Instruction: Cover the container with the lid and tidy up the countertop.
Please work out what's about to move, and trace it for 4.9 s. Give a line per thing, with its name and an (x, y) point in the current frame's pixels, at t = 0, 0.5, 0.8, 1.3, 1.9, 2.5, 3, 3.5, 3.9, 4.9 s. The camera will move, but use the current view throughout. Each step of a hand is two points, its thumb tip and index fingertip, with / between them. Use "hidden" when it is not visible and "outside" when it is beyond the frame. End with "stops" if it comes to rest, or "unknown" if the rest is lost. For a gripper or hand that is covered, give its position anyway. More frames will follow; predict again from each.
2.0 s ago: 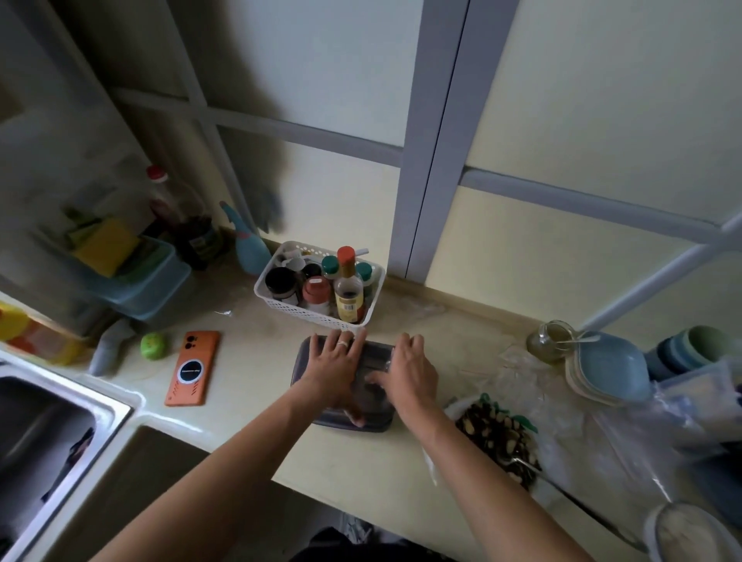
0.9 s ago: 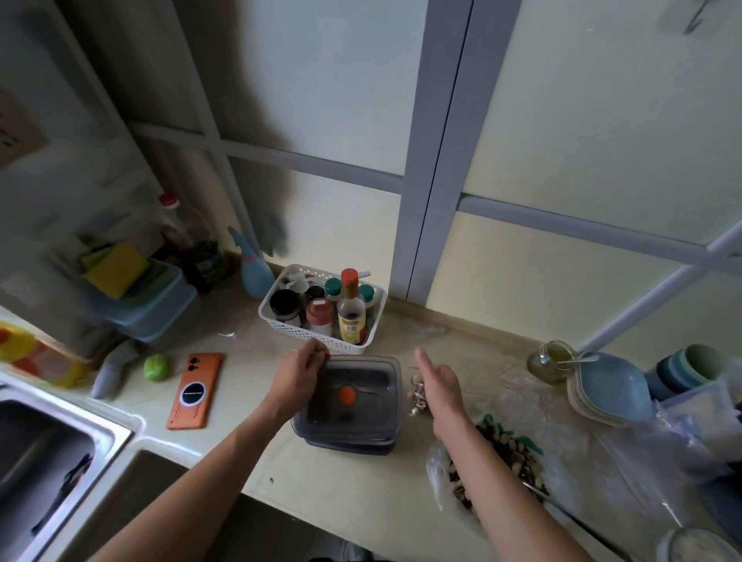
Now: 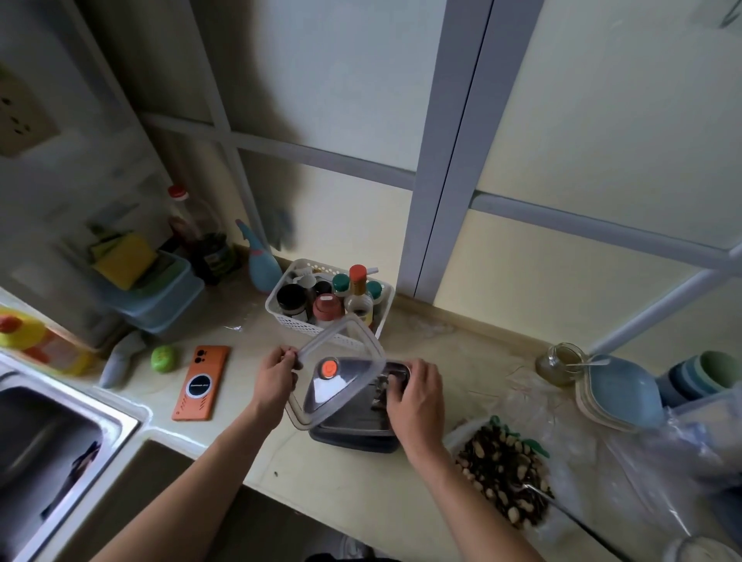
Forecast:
clear lid with orange valve: (334, 371) (356, 392) (353, 396) (322, 374) (349, 377) (317, 363) (338, 368) (345, 390) (379, 477) (371, 361)
rectangular steel container: (358, 406) (360, 402) (357, 401) (326, 375) (352, 376) (321, 366) (342, 376) (352, 399) (388, 489) (393, 462)
stack of grey lidded containers: (354, 444) (354, 444) (357, 443) (331, 416) (355, 412) (335, 405) (348, 411) (326, 365) stops
small filled packet of nuts: (381, 396) (383, 398) (381, 396) (349, 375) (374, 375) (341, 362) (362, 372) (369, 393) (401, 472) (408, 451)
left hand: (290, 355)/(299, 360) (338, 354)/(319, 347) (313, 362)/(335, 388) (286, 334)/(307, 363) (312, 345)/(339, 366) (286, 331)/(302, 348) (308, 338)/(300, 351) (307, 367)/(306, 372) (345, 469)/(341, 471) (347, 458)/(343, 460)
right hand: (397, 377)/(407, 370) (398, 375)/(412, 395) (391, 381)/(385, 401) (361, 359)/(357, 375) (388, 360)/(385, 372) (356, 358)/(349, 367) (375, 359)/(371, 360) (389, 381)/(383, 381) (423, 464)/(426, 468) (418, 370)/(412, 365)

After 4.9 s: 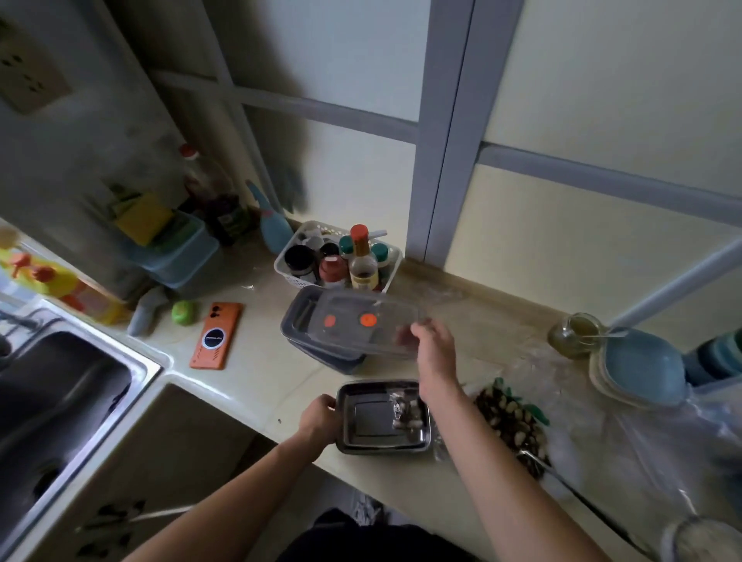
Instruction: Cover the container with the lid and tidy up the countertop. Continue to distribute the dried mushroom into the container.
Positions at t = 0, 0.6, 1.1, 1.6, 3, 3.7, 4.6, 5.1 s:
clear lid with orange valve: (368, 321) (340, 334) stops
small clear zip bag: hidden hidden hidden hidden (536, 430) (551, 427) (537, 446) (523, 445)
left hand: (344, 412)/(341, 413) (341, 400)/(339, 400) (364, 457)/(367, 451) (369, 445)/(374, 439) (529, 435)/(530, 424) (547, 444)/(542, 444) (515, 443)/(513, 445) (513, 444)/(506, 451)
right hand: (413, 331)/(407, 326) (395, 356)/(378, 337) (400, 425)/(393, 416) (401, 417)/(393, 401) (538, 433)/(547, 423) (563, 418)/(563, 409) (554, 437)/(550, 441) (540, 446)/(540, 444)

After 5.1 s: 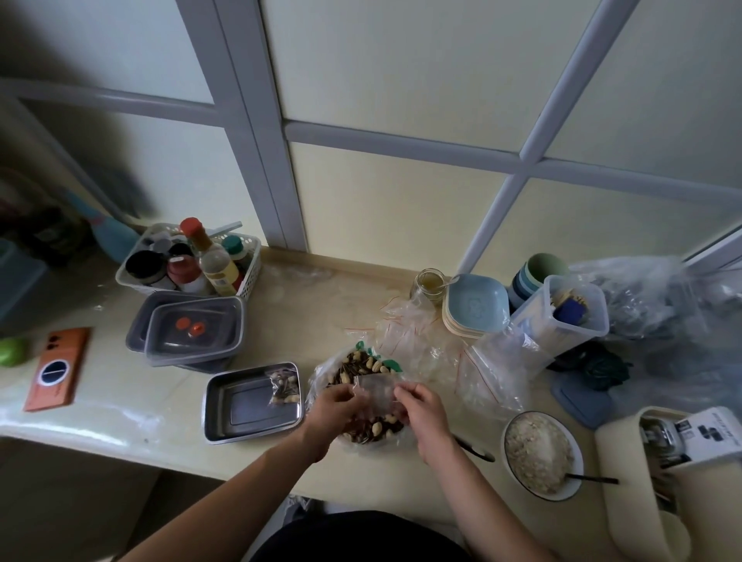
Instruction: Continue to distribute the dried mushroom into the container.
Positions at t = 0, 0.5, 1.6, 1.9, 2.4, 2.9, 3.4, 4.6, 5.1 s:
small clear zip bag: (379, 395) (366, 395) (379, 401) (376, 410) (366, 402) (377, 402) (386, 405) (366, 413) (343, 398)
long metal spoon: (456, 440) (456, 440) (456, 440) (456, 440) (456, 440) (456, 440) (456, 440) (456, 440) (430, 414)
left hand: (368, 396)/(366, 405) (373, 411)/(367, 405) (377, 413)/(374, 418) (367, 409)/(366, 413) (369, 409)/(367, 399) (371, 394)/(367, 397) (383, 401)/(379, 387) (378, 426)/(362, 413) (348, 399)/(341, 391)
right hand: (394, 392)/(394, 390) (362, 396)/(368, 402) (376, 399)/(383, 397) (380, 403)/(382, 397) (368, 400)/(373, 399) (377, 397)/(376, 398) (392, 397)/(393, 395) (419, 439)/(414, 449) (440, 410)/(429, 413)

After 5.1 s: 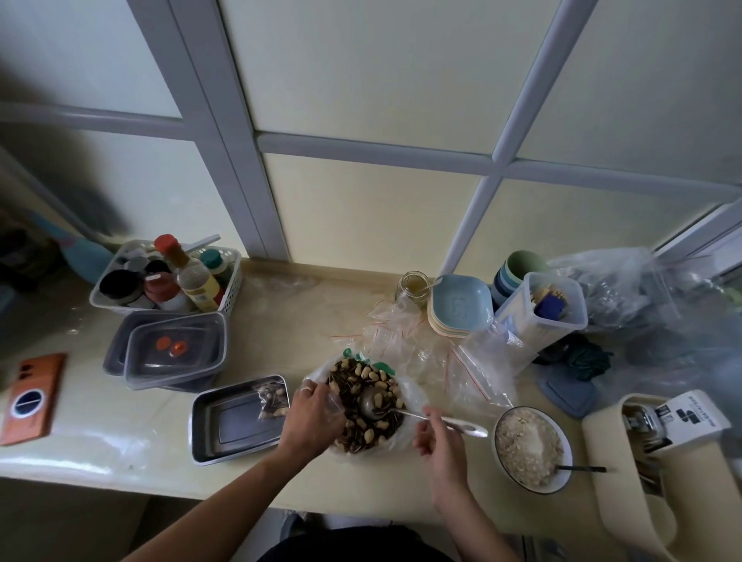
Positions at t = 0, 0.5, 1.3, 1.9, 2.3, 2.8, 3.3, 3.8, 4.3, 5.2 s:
small clear zip bag: (333, 408) (328, 401) (332, 412) (358, 397) (360, 394) (362, 388) (365, 380) (368, 375) (370, 374) (341, 399)
long metal spoon: (421, 417) (402, 397) (394, 393) (405, 388) (397, 387) (390, 381) (390, 377) (386, 371) (379, 383) (372, 407)
left hand: (337, 408)/(330, 401) (337, 406)/(327, 387) (340, 424)/(330, 402) (363, 406)/(350, 390) (373, 409)/(361, 392) (378, 400)/(364, 390) (384, 387)/(371, 378) (383, 385)/(372, 374) (382, 386)/(372, 371) (343, 410)/(347, 394)
right hand: (430, 413)/(420, 417) (405, 397)/(404, 388) (400, 388)/(387, 400) (441, 382)/(416, 388) (417, 387)/(403, 386) (398, 391)/(391, 380) (401, 389)/(397, 376) (399, 390)/(393, 374) (395, 399)/(388, 383) (394, 411)/(391, 404)

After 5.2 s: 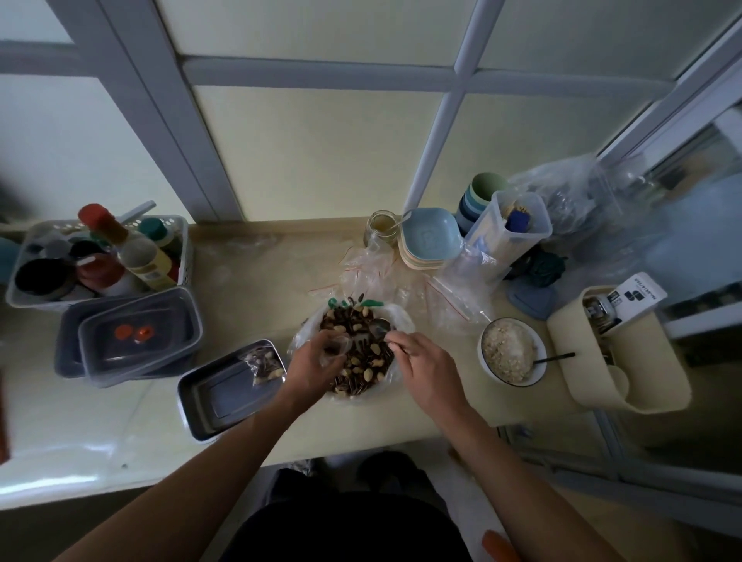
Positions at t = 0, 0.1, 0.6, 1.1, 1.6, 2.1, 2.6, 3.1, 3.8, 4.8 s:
small clear zip bag: (336, 348) (334, 352) (341, 367) (343, 377) (346, 373) (353, 363) (356, 359) (347, 354) (328, 361) (340, 359)
long metal spoon: (391, 338) (388, 341) (408, 362) (410, 363) (420, 357) (428, 358) (413, 378) (421, 361) (387, 352) (418, 340)
left hand: (341, 357)/(342, 341) (340, 362)/(341, 347) (349, 376)/(332, 358) (352, 388)/(338, 372) (357, 382)/(348, 383) (366, 363)/(358, 371) (368, 359)/(359, 361) (361, 362)/(353, 349) (341, 369)/(331, 357) (350, 366)/(340, 358)
right hand: (395, 345)/(391, 339) (392, 352)/(389, 345) (399, 355)/(398, 358) (406, 348)/(400, 361) (430, 342)/(416, 349) (425, 341)/(412, 342) (410, 380)/(396, 363) (428, 352)/(415, 345) (383, 347)/(386, 347) (426, 324)/(413, 330)

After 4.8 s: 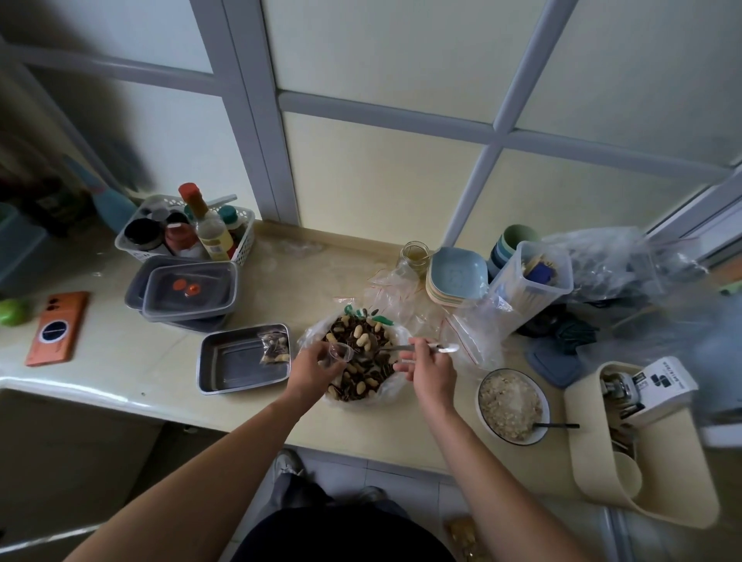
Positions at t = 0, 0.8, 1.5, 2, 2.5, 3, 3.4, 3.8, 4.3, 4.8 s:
small clear zip bag: (337, 356) (350, 342) (348, 350) (343, 354) (349, 354) (358, 359) (360, 364) (362, 365) (358, 357) (357, 352)
long metal spoon: (402, 348) (393, 329) (411, 357) (405, 376) (443, 401) stops
left hand: (344, 365)/(338, 355) (363, 351)/(355, 346) (355, 361)/(349, 347) (351, 367)/(338, 355) (359, 370)/(347, 352) (355, 371)/(347, 342) (359, 360)/(359, 355) (350, 359)/(355, 362) (362, 360)/(355, 351) (357, 357)/(353, 347)
right hand: (420, 342)/(407, 345) (398, 330)/(390, 320) (432, 356)/(421, 358) (385, 374)/(378, 382) (367, 362)/(362, 360) (381, 357)/(378, 358) (362, 369)/(366, 367) (374, 362)/(369, 358) (374, 351)/(367, 351) (403, 316)/(387, 310)

